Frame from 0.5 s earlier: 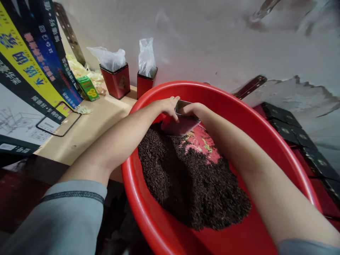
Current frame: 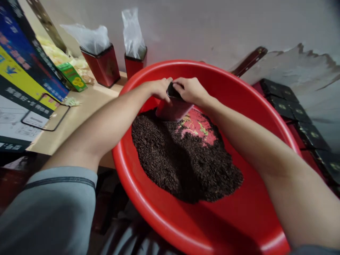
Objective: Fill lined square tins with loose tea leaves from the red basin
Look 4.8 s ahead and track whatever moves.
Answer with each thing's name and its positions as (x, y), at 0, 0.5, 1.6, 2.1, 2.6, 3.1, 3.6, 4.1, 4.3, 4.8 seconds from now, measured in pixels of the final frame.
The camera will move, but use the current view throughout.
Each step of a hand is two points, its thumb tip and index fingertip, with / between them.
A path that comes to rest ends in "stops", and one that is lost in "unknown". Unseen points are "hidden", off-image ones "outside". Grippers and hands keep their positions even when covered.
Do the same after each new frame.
left hand: (172, 108)/(175, 85) (173, 107)/(172, 86) (173, 108)/(176, 84) (172, 108)/(178, 92) (173, 108)/(175, 87) unknown
right hand: (175, 86)/(173, 85) (197, 131)/(193, 139) (170, 147)/(164, 134) (177, 86)/(179, 67) (180, 83)/(186, 72) (192, 68)/(187, 69) (177, 140)/(175, 129) (155, 146)/(164, 130) (155, 149)/(160, 133) (158, 149)/(160, 135)

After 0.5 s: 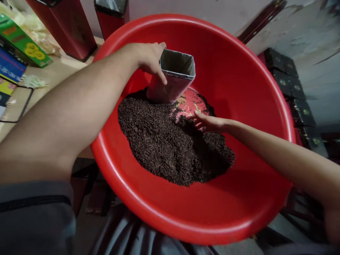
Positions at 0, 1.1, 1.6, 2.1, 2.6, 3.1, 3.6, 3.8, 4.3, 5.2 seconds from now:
left hand: (165, 85)/(163, 55) (164, 86)/(168, 53) (164, 86)/(170, 64) (164, 85)/(167, 57) unknown
right hand: (191, 112)/(187, 121) (163, 132)/(156, 118) (169, 51)/(171, 20) (173, 47)/(180, 30) (190, 17)/(182, 23) (170, 123)/(168, 112) (146, 133)/(156, 113) (147, 136)/(151, 117) (150, 135)/(151, 119) (178, 37)/(190, 24)

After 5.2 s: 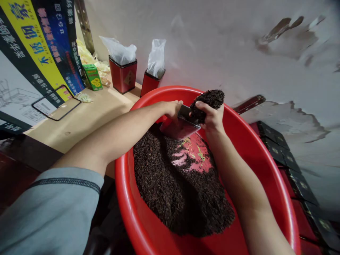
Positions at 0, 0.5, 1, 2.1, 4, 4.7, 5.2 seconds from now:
left hand: (176, 127)/(187, 113) (177, 127)/(183, 105) (176, 127)/(181, 105) (185, 128)/(189, 103) (177, 128)/(187, 108) (176, 127)/(183, 105) (177, 128)/(183, 103)
right hand: (196, 104)/(204, 98) (194, 105)/(201, 100) (188, 117)/(188, 109) (146, 143)/(153, 131) (192, 106)/(198, 91) (192, 108)/(194, 98) (190, 113)/(189, 106)

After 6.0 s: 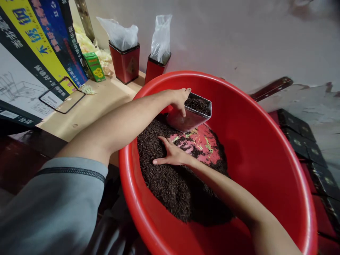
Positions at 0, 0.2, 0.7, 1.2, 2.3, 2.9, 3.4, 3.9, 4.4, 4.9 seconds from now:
left hand: (185, 118)/(195, 86) (188, 117)/(195, 86) (184, 119)/(191, 87) (187, 118)/(192, 90) (184, 116)/(189, 88) (181, 117)/(187, 87) (194, 88)/(188, 77) (187, 90)/(183, 93) (187, 88)/(184, 91) (183, 86)/(182, 89)
right hand: (153, 162)/(157, 137) (154, 168)/(153, 144) (159, 162)/(155, 146) (196, 106)/(202, 93) (186, 104)/(182, 96) (193, 107)/(188, 107) (202, 109)/(194, 111) (199, 110)/(192, 113) (191, 108)/(186, 112) (188, 108)/(184, 112)

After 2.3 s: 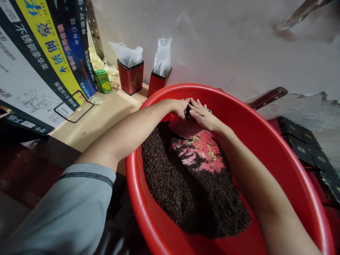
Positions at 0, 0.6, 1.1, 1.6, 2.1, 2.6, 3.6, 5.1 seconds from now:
plastic-lined square red tea tin: (188, 123) (191, 121) (191, 121) (191, 122) (190, 121) (189, 122) (195, 118) (195, 118)
left hand: (186, 125)/(190, 98) (183, 126)/(188, 98) (194, 99)/(188, 89) (188, 101)/(185, 103) (188, 99)/(186, 101) (184, 97)/(183, 100) (184, 95)/(184, 99) (188, 97)/(188, 100)
right hand: (188, 113)/(183, 106) (195, 116)/(189, 116) (203, 118)/(196, 120) (201, 119)/(194, 121) (192, 117)/(188, 120) (190, 117)/(186, 120) (202, 132)/(195, 130) (163, 171)/(161, 159)

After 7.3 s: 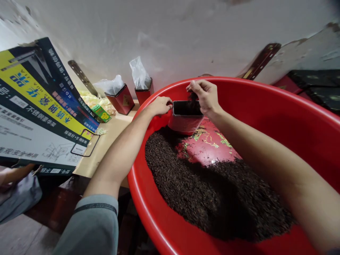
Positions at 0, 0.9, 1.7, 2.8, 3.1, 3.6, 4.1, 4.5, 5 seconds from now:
right hand: (191, 80)/(189, 89) (146, 149)/(157, 135) (153, 160)/(153, 142) (178, 102)/(181, 95) (176, 102)/(179, 98) (186, 105)/(185, 99) (152, 160)/(151, 137) (156, 170)/(149, 152) (156, 163)/(150, 147)

